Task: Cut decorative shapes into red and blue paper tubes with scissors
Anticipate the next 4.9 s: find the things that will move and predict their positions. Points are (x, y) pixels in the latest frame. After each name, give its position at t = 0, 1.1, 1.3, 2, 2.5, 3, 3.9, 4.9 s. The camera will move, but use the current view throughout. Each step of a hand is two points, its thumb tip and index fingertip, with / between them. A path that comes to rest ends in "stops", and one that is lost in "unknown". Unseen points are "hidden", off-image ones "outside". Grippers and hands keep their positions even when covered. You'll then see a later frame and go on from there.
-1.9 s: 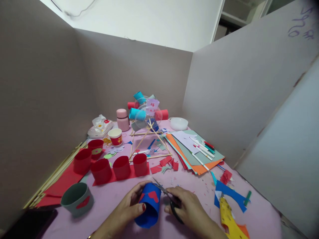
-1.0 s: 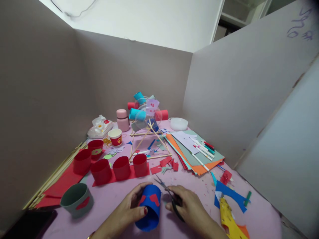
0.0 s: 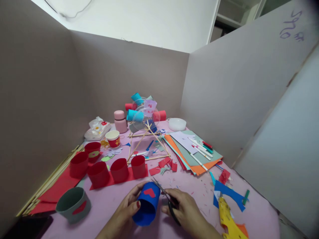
blue paper tube with red hearts: (147, 203) (156, 201) (156, 201) (147, 205) (147, 204) (144, 200) (144, 201) (147, 199)
left hand: (139, 198)/(147, 183) (145, 200)/(152, 187) unknown
right hand: (164, 211)/(160, 196) (160, 216)/(162, 184) (159, 215)/(161, 185) (162, 214)/(160, 198) (163, 214)/(165, 211) (162, 215)/(159, 200) (160, 212)/(159, 202) (155, 222)/(160, 186)

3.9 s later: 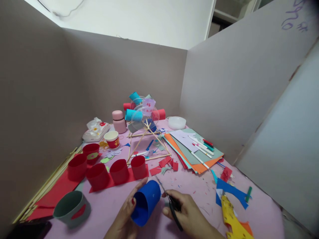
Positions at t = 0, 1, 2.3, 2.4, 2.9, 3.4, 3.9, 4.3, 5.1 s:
black-handled scissors: (168, 199) (172, 199) (169, 198) (166, 200) (167, 200) (169, 201) (168, 201) (169, 197) (174, 191)
left hand: (134, 193)/(142, 179) (144, 195)/(142, 182) (138, 193)/(138, 181) (137, 192)/(139, 182) (136, 194)/(141, 188) (134, 193)/(140, 187) (138, 194)/(139, 183) (138, 195)/(136, 182) (139, 192)/(141, 181)
right hand: (162, 213)/(161, 203) (157, 224)/(162, 187) (165, 214)/(165, 198) (165, 220)/(163, 201) (163, 220)/(162, 203) (162, 218)/(162, 206) (161, 217)/(163, 206) (165, 211)/(163, 197) (171, 189)/(164, 191)

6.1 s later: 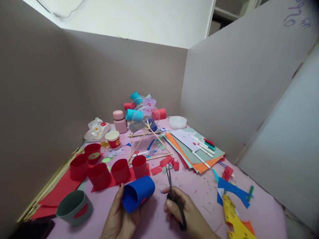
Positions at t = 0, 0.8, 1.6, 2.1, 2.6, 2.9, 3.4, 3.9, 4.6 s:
blue paper tube with red hearts: (138, 194) (142, 198) (139, 194) (143, 195) (141, 182) (142, 182) (142, 182) (139, 183) (157, 195)
black-handled scissors: (172, 195) (166, 202) (170, 194) (171, 191) (170, 193) (171, 193) (186, 181) (178, 184) (178, 193)
left hand: (129, 186)/(137, 181) (136, 190)/(145, 188) (131, 189)/(140, 184) (140, 188)/(135, 180) (143, 188)/(136, 173) (167, 192)/(165, 194) (161, 203)/(161, 203) (142, 183)/(131, 168) (156, 202)/(149, 180)
right hand: (165, 200)/(162, 195) (158, 214)/(159, 201) (171, 191)/(160, 193) (172, 185)/(163, 194) (168, 205)/(167, 183) (179, 201)/(171, 182) (181, 183)/(184, 171) (173, 192)/(175, 177) (168, 207)/(169, 183)

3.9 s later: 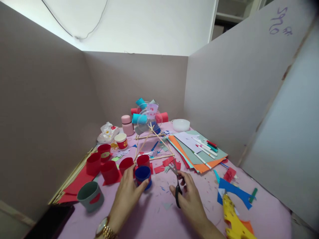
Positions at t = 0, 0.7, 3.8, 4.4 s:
blue paper tube with red hearts: (143, 177) (157, 187) (147, 194) (122, 191)
black-handled scissors: (178, 181) (176, 187) (173, 189) (171, 191)
left hand: (145, 178)/(137, 165) (157, 196)/(151, 175) (153, 206)/(148, 178) (127, 195)/(123, 181)
right hand: (172, 187)/(175, 174) (166, 197)/(169, 179) (169, 187)/(168, 188) (167, 189)/(165, 190)

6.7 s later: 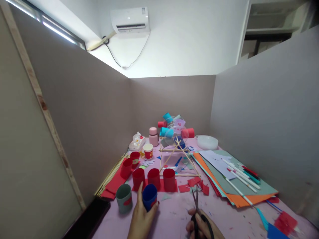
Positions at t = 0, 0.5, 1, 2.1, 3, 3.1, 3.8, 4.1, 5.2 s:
blue paper tube with red hearts: (150, 197) (148, 195) (147, 195) (140, 196) (139, 162) (146, 154) (154, 162) stops
grey-green paper tube with red heart: (124, 198) (124, 198) (124, 198) (125, 190) (123, 163) (131, 152) (141, 160) (145, 163) (145, 163)
red paper strip with three red tubes: (154, 179) (154, 179) (154, 179) (154, 179) (154, 179) (154, 179) (154, 179) (154, 179) (160, 181)
left hand: (154, 198)/(141, 183) (153, 195)/(140, 179) (152, 196)/(140, 178) (130, 201)/(135, 196) (133, 169)/(135, 169) (142, 160)/(142, 158) (154, 161)/(154, 157) (144, 169)/(144, 164) (142, 185)/(141, 179)

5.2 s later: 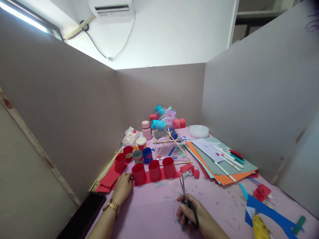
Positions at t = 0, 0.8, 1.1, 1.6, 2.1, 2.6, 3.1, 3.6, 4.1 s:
black-handled scissors: (185, 200) (184, 200) (183, 202) (178, 211) (178, 211) (179, 206) (180, 206) (181, 205) (182, 196)
red paper strip with three red tubes: (155, 172) (161, 173) (161, 174) (168, 171) (171, 172) (179, 178) (179, 177) (182, 180) (182, 182)
left hand: (137, 178)/(136, 172) (144, 178)/(144, 173) (144, 176)/(143, 171) (152, 182)/(153, 178) (152, 186)/(152, 180) (162, 188)/(158, 193) (162, 188)/(160, 192) (164, 188)/(165, 189) (162, 188)/(159, 190)
right hand: (180, 201)/(178, 202) (179, 203)/(178, 203) (178, 205)/(177, 204) (175, 215)/(171, 217) (176, 212)/(173, 223) (177, 204)/(174, 214) (176, 206)/(174, 214) (177, 203)/(175, 210) (178, 194)/(178, 206)

